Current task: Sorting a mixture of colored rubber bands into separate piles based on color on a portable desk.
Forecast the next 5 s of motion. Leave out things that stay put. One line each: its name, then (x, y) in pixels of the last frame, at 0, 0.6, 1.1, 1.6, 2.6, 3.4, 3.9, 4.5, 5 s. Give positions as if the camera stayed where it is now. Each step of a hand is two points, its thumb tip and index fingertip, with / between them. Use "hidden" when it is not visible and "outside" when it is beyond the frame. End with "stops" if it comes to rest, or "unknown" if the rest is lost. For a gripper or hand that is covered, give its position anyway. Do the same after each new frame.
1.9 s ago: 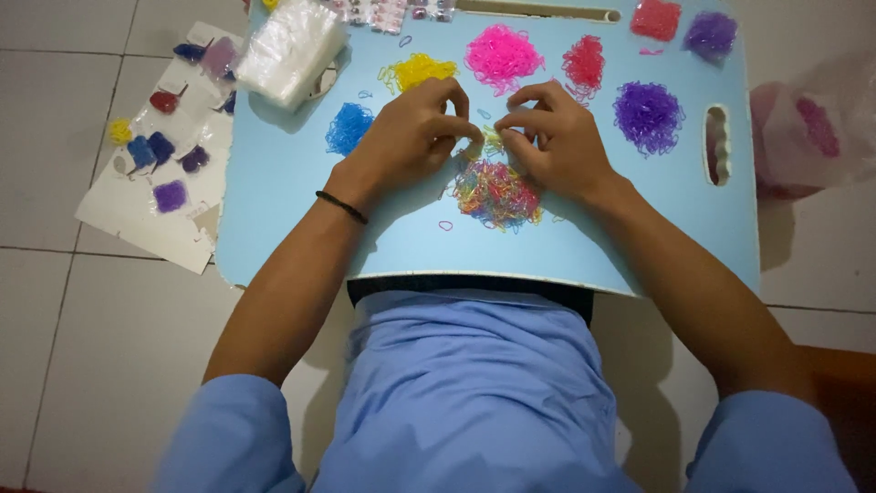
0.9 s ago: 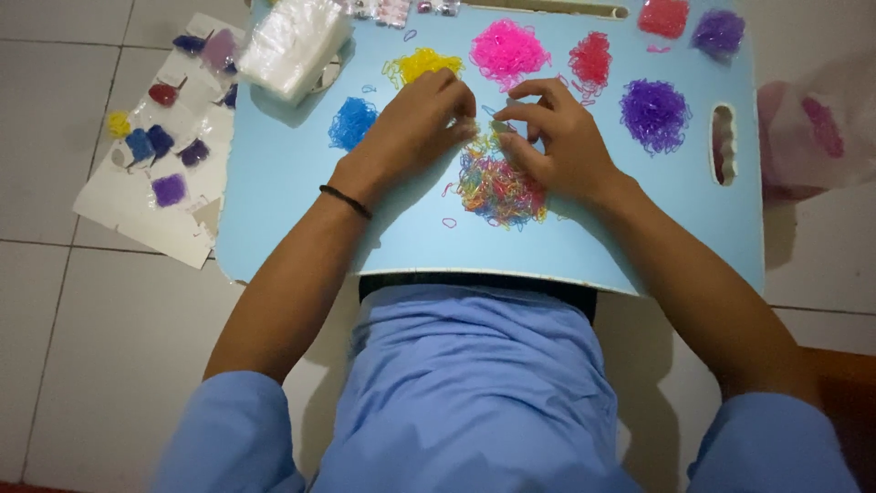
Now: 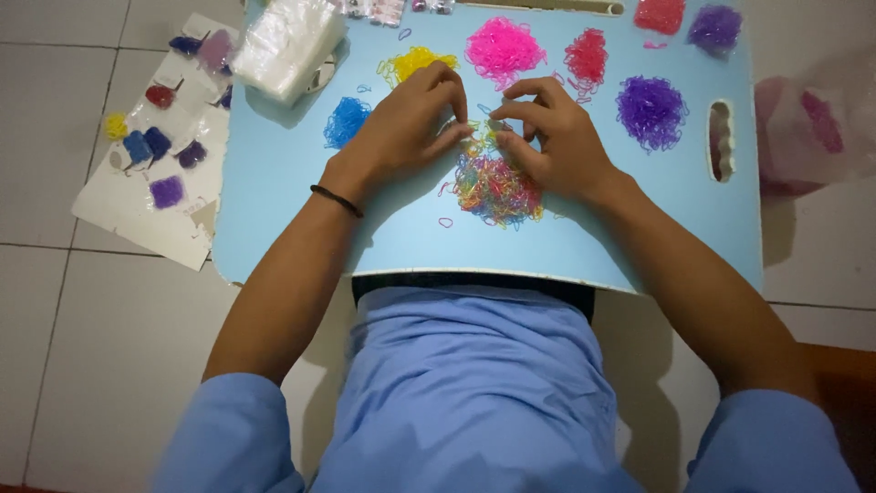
yellow rubber band: hidden hidden hidden (489, 137) (493, 132) (462, 134) (460, 128) (450, 118) (466, 123)
left hand: (466, 133)/(457, 121) (484, 139)/(477, 130) (478, 134)/(478, 121) (488, 144)/(491, 126) (492, 136)/(493, 124) (458, 127)/(460, 118) (461, 108)/(456, 107) (457, 143)/(469, 123) (459, 127)/(461, 125)
right hand: (501, 140)/(496, 121) (493, 141)/(496, 131) (501, 148)/(506, 138) (496, 149)/(497, 132) (499, 148)/(502, 130) (504, 146)/(510, 139) stops

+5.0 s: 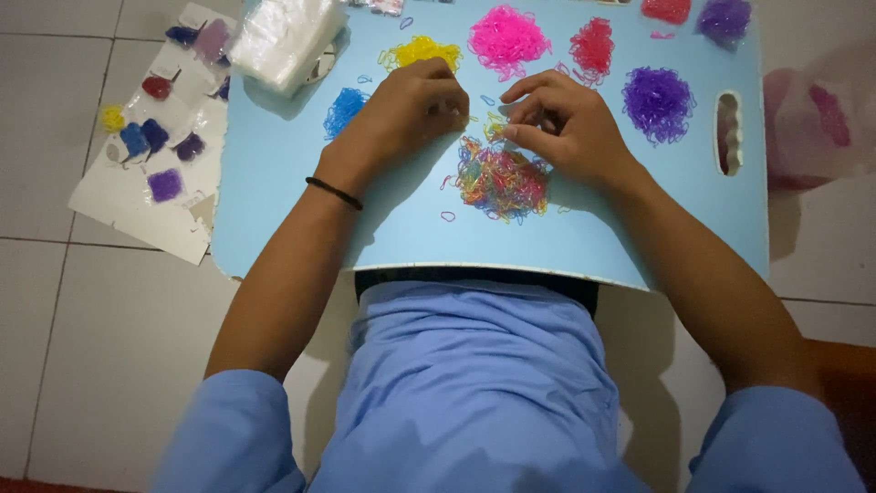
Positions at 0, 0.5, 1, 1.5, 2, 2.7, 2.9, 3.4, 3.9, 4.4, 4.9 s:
left hand: (459, 122)/(462, 120) (448, 103)/(448, 98) (421, 51)/(427, 28) (449, 78)/(461, 22) (472, 110)/(472, 104) (486, 137)/(478, 132) (486, 127)/(486, 121) (497, 125)/(496, 115) (494, 134)/(493, 123) (488, 118)/(488, 109) (493, 131)/(490, 119)
right hand: (507, 138)/(511, 132) (507, 142)/(511, 135) (507, 140)/(512, 136) (507, 138)/(510, 136) (510, 135)/(513, 130) (524, 130)/(514, 124) (515, 130)/(512, 114) (507, 130)/(509, 122) (516, 134)/(510, 122) (522, 149)/(512, 142) (516, 140)/(508, 123)

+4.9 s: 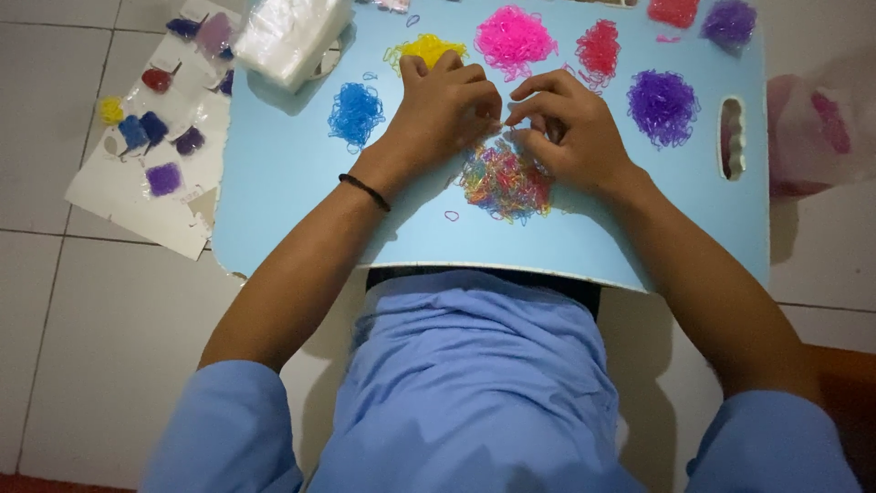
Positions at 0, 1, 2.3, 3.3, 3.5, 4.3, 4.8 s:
small clump of yellow rubber bands: (498, 130) (455, 88) hidden hidden hidden hidden hidden
blue rubber band: hidden (476, 126) (476, 126) (476, 126) (476, 126) (478, 132) (484, 91)
left hand: (496, 129)/(493, 118) (458, 68)/(459, 51) (465, 73)/(457, 87) (484, 98)/(470, 113) (474, 90)/(465, 101) (474, 138)/(467, 131) (480, 96)/(473, 96)
right hand: (520, 139)/(512, 121) (528, 135)/(515, 129) (521, 137)/(511, 128) (525, 137)/(514, 131) (524, 139)/(513, 131) (525, 136)/(514, 124) (507, 150)/(488, 105)

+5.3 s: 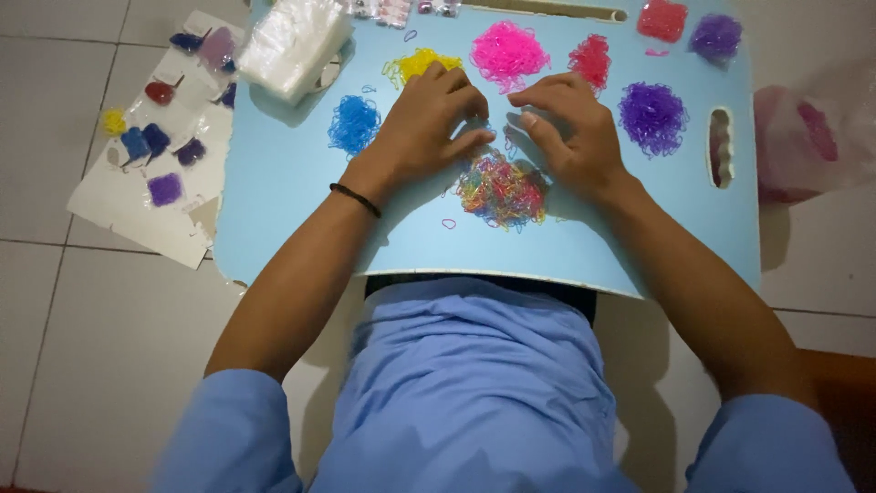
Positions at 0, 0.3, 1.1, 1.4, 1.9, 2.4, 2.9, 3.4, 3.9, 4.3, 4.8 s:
pile of mixed-color rubber bands: (500, 190) (500, 190) (500, 190) (500, 190) (526, 196) (493, 197) (496, 200) (511, 202) stops
left hand: (490, 141)/(481, 120) (495, 133)/(484, 124) (408, 100)/(399, 98) (512, 215)/(515, 130) (550, 218)/(565, 158) (482, 109)/(481, 32) (465, 85)/(470, 20) (484, 115)/(488, 76) (487, 150)/(479, 136) (491, 131)/(491, 124) (487, 102)/(490, 101)
right hand: (528, 125)/(514, 101) (527, 124)/(518, 102) (530, 120)/(520, 100) (531, 115)/(524, 98) (587, 81)/(569, 75) (508, 256)/(501, 173) (508, 260)/(491, 185) (508, 261)/(483, 192) (542, 163)/(530, 136) (548, 138)/(541, 110) (506, 109)/(506, 100)

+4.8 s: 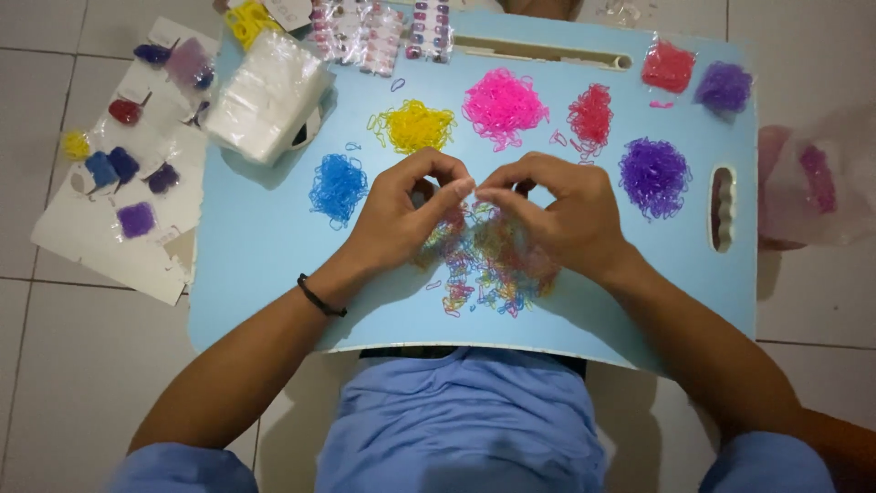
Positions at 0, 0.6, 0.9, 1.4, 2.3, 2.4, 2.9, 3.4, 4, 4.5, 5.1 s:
red rubber band: hidden hidden hidden (492, 217) (497, 215) (498, 213) (498, 209) (496, 200) stops
left hand: (469, 188)/(472, 184) (445, 181)/(449, 169) (452, 205)/(458, 194) (476, 217)/(470, 211) (491, 214)/(492, 196) (491, 212)/(498, 195) (491, 220)/(491, 211) (477, 210)/(483, 202) (482, 201)/(492, 198) (492, 201)/(497, 193) (492, 217)/(490, 172)
right hand: (488, 195)/(489, 187) (555, 144)/(546, 127) (525, 200)/(522, 188) (512, 219)/(513, 207) (511, 215)/(513, 202) (511, 211)/(512, 201) (510, 210)/(519, 191) (507, 225)/(509, 207) (520, 202)/(520, 185) (509, 204)/(507, 191) (505, 205)/(509, 191)

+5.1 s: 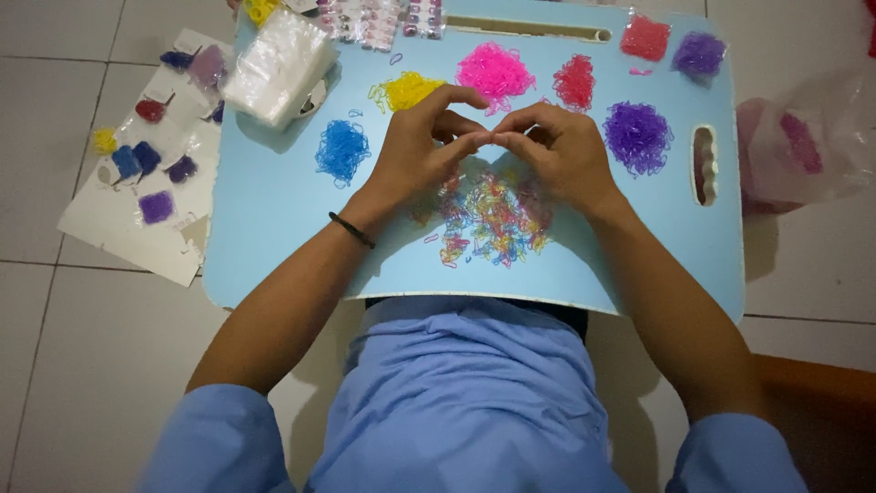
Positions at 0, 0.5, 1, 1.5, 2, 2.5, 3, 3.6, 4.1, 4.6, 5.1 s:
pile of mixed-color rubber bands: (490, 218) (490, 218) (490, 218) (490, 218) (490, 218) (490, 218) (490, 218) (468, 207) (479, 212) stops
red rubber band: (491, 137) (582, 73) hidden hidden hidden hidden hidden hidden hidden hidden hidden
left hand: (486, 147)/(483, 104) (469, 115)/(471, 93) (469, 113)/(472, 96) (468, 114)/(473, 98) (469, 114)/(473, 95) (468, 109)/(471, 92) (447, 100)/(438, 121) (447, 92)/(441, 126) (425, 156)/(431, 149) (451, 172)/(451, 161) (458, 169)/(459, 158)
right hand: (498, 143)/(501, 131) (589, 75)/(590, 64) (566, 100)/(551, 92) (560, 97)/(553, 87) (535, 107)/(525, 84) (531, 97)/(533, 83) (495, 198)/(476, 145) (477, 255)/(455, 204) (487, 199)/(471, 159) (489, 186)/(482, 161) (495, 169)/(493, 153)

